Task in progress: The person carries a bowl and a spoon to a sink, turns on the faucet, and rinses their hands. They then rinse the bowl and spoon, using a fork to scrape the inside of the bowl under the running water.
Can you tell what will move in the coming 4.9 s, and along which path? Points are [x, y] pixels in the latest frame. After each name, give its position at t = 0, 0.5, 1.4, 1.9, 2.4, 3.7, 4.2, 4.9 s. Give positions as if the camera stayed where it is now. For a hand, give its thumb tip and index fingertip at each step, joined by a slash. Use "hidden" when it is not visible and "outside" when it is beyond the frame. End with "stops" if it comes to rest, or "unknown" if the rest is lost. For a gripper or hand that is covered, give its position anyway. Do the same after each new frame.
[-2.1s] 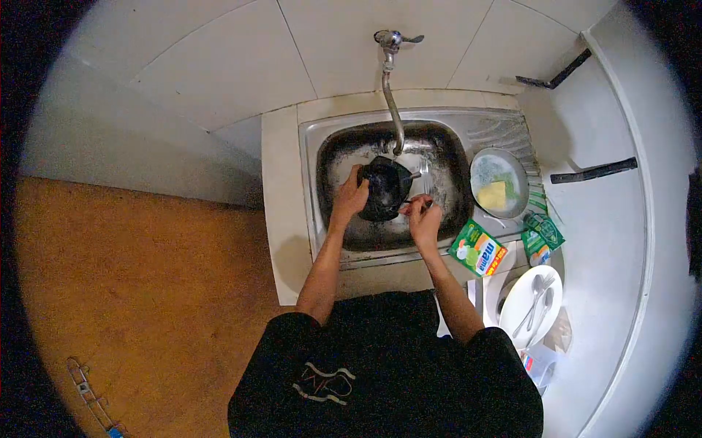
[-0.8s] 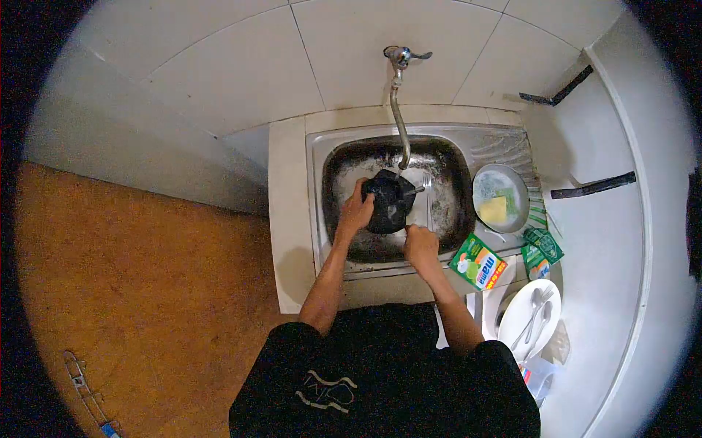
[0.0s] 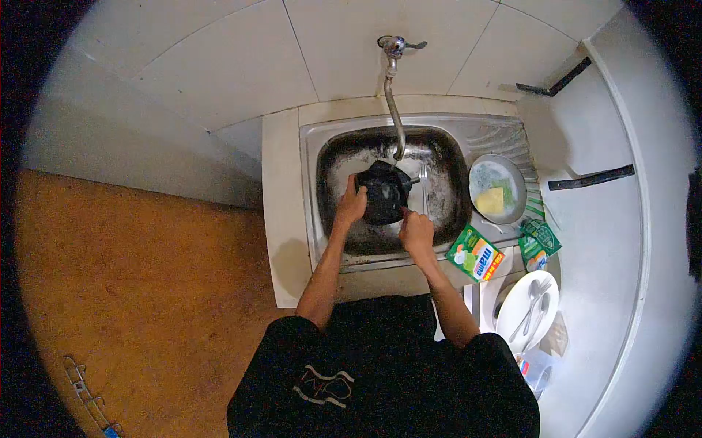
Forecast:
metal spoon: [400, 207] [396, 206] [402, 193] [393, 200] [392, 201] [388, 199] [390, 213] [394, 217]
left hand: [361, 187]/[350, 172] [361, 188]/[352, 170] [357, 187]/[347, 172] [357, 185]/[345, 171] [362, 188]/[350, 176] [359, 187]/[362, 184] [368, 182]/[376, 183] [372, 178]/[377, 172]
right hand: [408, 224]/[408, 217] [402, 224]/[405, 220] [414, 215]/[408, 203] [404, 217]/[401, 208] [400, 207]/[403, 207] [403, 215]/[399, 209] [402, 225]/[400, 215] [406, 228]/[400, 217]

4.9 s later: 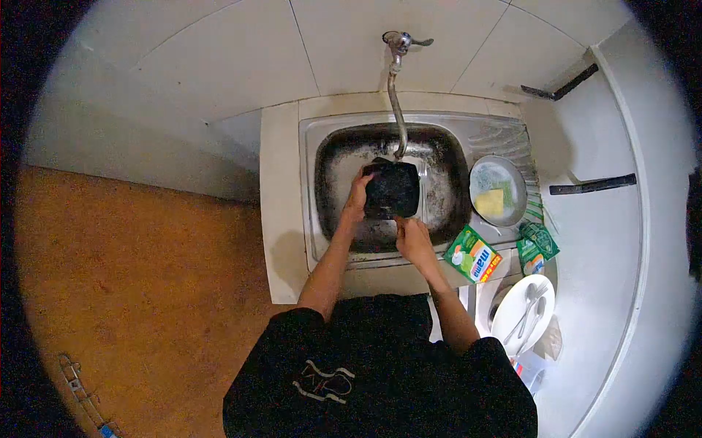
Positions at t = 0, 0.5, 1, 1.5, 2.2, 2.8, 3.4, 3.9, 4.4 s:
black square bowl: [392, 192] [388, 190] [382, 189] [379, 190] [380, 187] [379, 187] [379, 193] stops
metal spoon: [393, 216] [400, 213] [394, 202] [400, 193] [389, 205] [396, 195] [388, 205] [396, 199] [402, 196]
left hand: [372, 175]/[377, 169] [368, 173]/[374, 165] [363, 172]/[366, 164] [364, 172]/[368, 162] [365, 168]/[367, 159] [356, 169]/[354, 163] [357, 176]/[372, 182] [355, 178]/[371, 183] [350, 182]/[365, 182]
right hand: [404, 227]/[399, 215] [411, 224]/[407, 213] [410, 221]/[402, 205] [414, 216]/[407, 204] [403, 219]/[398, 211] [406, 212]/[408, 213] [395, 212]/[400, 212] [400, 207]/[405, 208] [407, 198]/[410, 201]

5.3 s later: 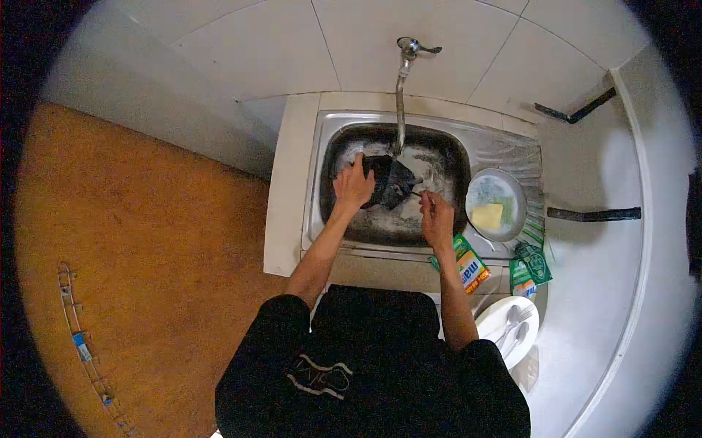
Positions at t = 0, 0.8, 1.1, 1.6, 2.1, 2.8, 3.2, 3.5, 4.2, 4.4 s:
metal spoon: [415, 193] [389, 190] [391, 200] [392, 200] [407, 192] [415, 185] [419, 185] [408, 184] stops
left hand: [370, 175]/[357, 157] [344, 182]/[341, 158] [349, 185]/[347, 162] [355, 181]/[352, 162] [363, 170]/[355, 156] [345, 166]/[333, 165] [355, 165]/[349, 171] [364, 169]/[360, 170] [361, 172]/[363, 173] [364, 171]/[369, 173]
right hand: [427, 197]/[426, 195] [401, 199]/[399, 193] [401, 210]/[399, 204] [403, 211]/[401, 203] [415, 202]/[414, 195] [440, 194]/[430, 194] [439, 200]/[433, 196] [418, 194]/[416, 189] [414, 190]/[411, 185] [412, 192]/[410, 186]

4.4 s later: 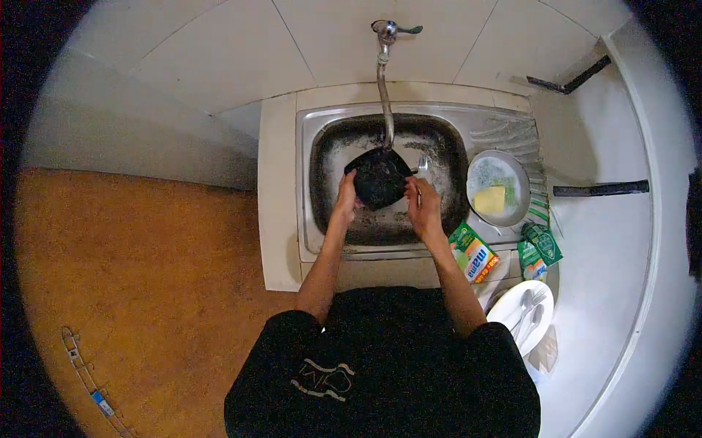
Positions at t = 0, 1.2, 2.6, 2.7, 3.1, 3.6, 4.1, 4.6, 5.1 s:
black square bowl: [378, 178] [389, 180] [404, 170] [403, 174] [409, 166] [400, 164] [396, 165] [392, 167] [370, 181]
metal spoon: [400, 174] [402, 178] [405, 176] [408, 174] [419, 183] [415, 186] [406, 191] [423, 189] [392, 186]
left hand: [354, 170]/[359, 171] [368, 167]/[379, 169] [376, 158]/[386, 159] [377, 158]/[387, 157] [392, 143]/[396, 140] [378, 150]/[384, 141] [375, 152]/[380, 142] [373, 153]/[376, 143] [357, 160]/[350, 153]
right hand: [409, 188]/[406, 182] [413, 182]/[412, 178] [410, 188]/[409, 181] [419, 186]/[417, 180] [431, 192]/[428, 188] [426, 189]/[424, 187] [417, 201]/[415, 196] [433, 201]/[430, 193] [403, 201]/[400, 193]

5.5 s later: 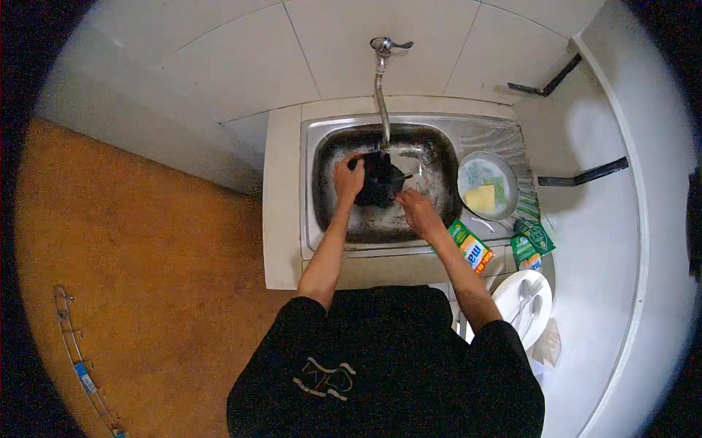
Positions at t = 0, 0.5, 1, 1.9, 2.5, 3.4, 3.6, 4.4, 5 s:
black square bowl: [371, 178] [370, 178] [384, 176] [342, 166] [346, 167] [339, 156] [346, 162] [383, 180] [383, 180]
metal spoon: [392, 196] [421, 193] [430, 199] [402, 204] [398, 204] [396, 204] [394, 205] [401, 214] hidden
left hand: [360, 161]/[357, 156] [348, 182]/[350, 180] [366, 173]/[364, 159] [324, 169]/[321, 153] [331, 165]/[331, 153] [319, 167]/[315, 149] [326, 175]/[323, 161] [356, 175]/[352, 169] [380, 147]/[382, 146]
right hand: [404, 202]/[402, 197] [438, 208]/[433, 203] [435, 224]/[432, 215] [411, 216]/[407, 221] [404, 215]/[401, 220] [400, 216]/[399, 220] [399, 217]/[397, 221] [415, 197]/[417, 196] [383, 147]/[376, 145]

